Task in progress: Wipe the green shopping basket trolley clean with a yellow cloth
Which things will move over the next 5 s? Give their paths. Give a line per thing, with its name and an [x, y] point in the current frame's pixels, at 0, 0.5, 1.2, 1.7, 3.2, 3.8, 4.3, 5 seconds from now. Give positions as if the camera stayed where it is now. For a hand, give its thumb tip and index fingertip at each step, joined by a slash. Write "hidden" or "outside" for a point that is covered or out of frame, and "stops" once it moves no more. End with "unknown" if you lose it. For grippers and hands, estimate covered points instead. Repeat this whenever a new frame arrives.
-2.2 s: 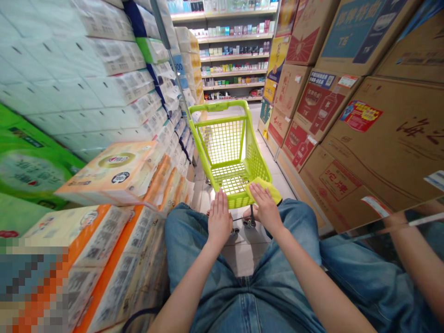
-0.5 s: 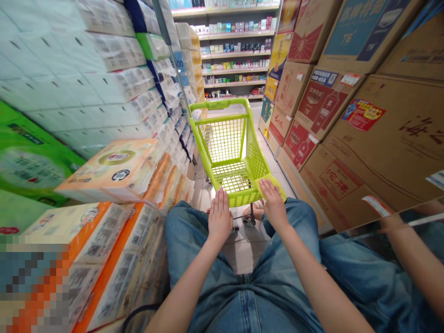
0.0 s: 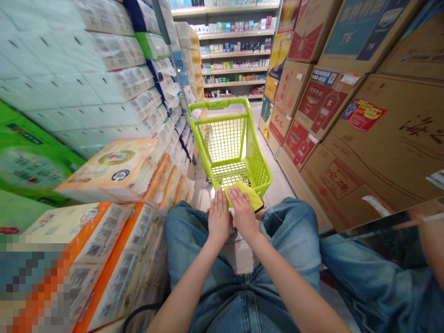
green shopping basket trolley: [230, 154] [230, 153] [231, 153] [230, 154] [229, 153] [230, 153] [231, 152] [237, 140]
yellow cloth: [247, 195] [270, 187] [272, 183] [249, 194] [245, 196] [272, 182] [274, 180] [226, 172]
left hand: [226, 210]/[225, 190] [228, 212]/[225, 190] [228, 212]/[226, 190] [227, 211]/[225, 190] [225, 210]/[224, 191] [227, 211]/[225, 190] [232, 202]/[225, 185] [206, 166]/[193, 159]
right hand: [236, 210]/[225, 190] [265, 201]/[260, 179] [271, 201]/[263, 179] [240, 210]/[227, 192] [235, 212]/[225, 191] [274, 199]/[262, 179] [269, 193]/[259, 179] [214, 176]/[210, 169]

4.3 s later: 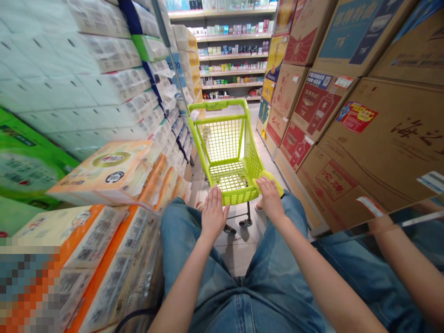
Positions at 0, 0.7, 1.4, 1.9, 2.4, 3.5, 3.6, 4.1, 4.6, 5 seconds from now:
green shopping basket trolley: [226, 154] [232, 142] [237, 150] stops
yellow cloth: [269, 182] [222, 174] [223, 168] [240, 169] [251, 161] [219, 182] [227, 177] [217, 182] [244, 169] [233, 174]
left hand: [227, 204]/[220, 187] [202, 168]/[189, 161] [183, 172]/[179, 160] [195, 190]/[195, 180] [204, 203]/[198, 184] stops
right hand: [265, 195]/[255, 181] [210, 178]/[206, 171] [214, 175]/[206, 168] [229, 177]/[219, 168] [249, 172]/[236, 159] [209, 197]/[197, 185] [223, 191]/[208, 179] [208, 195]/[196, 183] [239, 180]/[228, 164] [229, 186]/[214, 172]

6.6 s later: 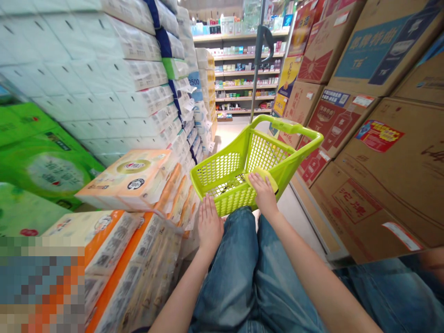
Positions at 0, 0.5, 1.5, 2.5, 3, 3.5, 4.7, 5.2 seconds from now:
yellow cloth: [264, 179] [235, 194] [263, 180] [247, 190] [265, 178] [233, 193] [248, 188] [263, 180]
right hand: [260, 192]/[246, 176] [225, 206]/[213, 195] [259, 191]/[247, 175] [238, 199]/[228, 184] [259, 191]/[246, 175] [222, 208]/[210, 196] [240, 199]/[230, 182] [258, 191]/[246, 175]

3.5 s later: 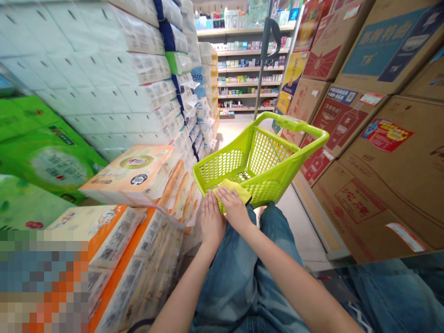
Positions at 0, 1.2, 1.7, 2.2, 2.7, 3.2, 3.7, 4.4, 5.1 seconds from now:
yellow cloth: [236, 191] [251, 185] [267, 178] [237, 190] [240, 189] [266, 178] [246, 186] [246, 187] [241, 188]
right hand: [225, 205]/[213, 192] [243, 196]/[234, 179] [261, 189]/[249, 172] [228, 202]/[216, 190] [229, 200]/[221, 186] [260, 190]/[249, 172] [241, 199]/[227, 184] [240, 199]/[226, 185] [235, 201]/[221, 188]

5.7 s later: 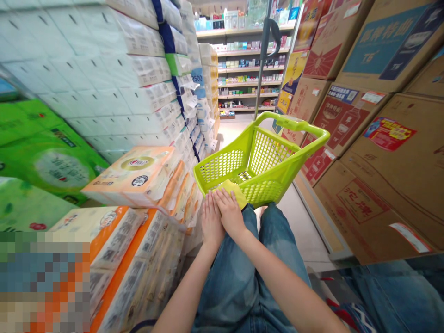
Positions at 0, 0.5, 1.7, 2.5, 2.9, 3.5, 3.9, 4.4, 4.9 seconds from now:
yellow cloth: [234, 192] [255, 186] [257, 183] [265, 180] [234, 193] [236, 192] [264, 179] [237, 191] [242, 189]
right hand: [224, 207]/[212, 193] [246, 195]/[237, 179] [252, 196]/[239, 178] [260, 192]/[248, 174] [221, 207]/[211, 194] [226, 203]/[218, 189] [259, 192]/[247, 174] [228, 206]/[215, 193] [231, 200]/[223, 186]

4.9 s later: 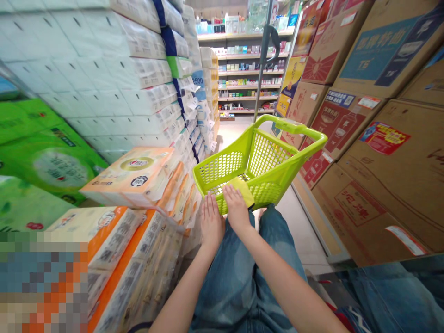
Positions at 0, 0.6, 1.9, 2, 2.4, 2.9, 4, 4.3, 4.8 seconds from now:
yellow cloth: [241, 191] [260, 184] [236, 191] [246, 187] [238, 191] [258, 182] [233, 193] [259, 181] [234, 193]
right hand: [229, 201]/[221, 187] [250, 192]/[242, 177] [224, 205]/[213, 193] [241, 198]/[228, 185] [225, 201]/[218, 188] [254, 192]/[243, 175] [219, 205]/[211, 192] [254, 193]/[241, 177] [223, 205]/[213, 192]

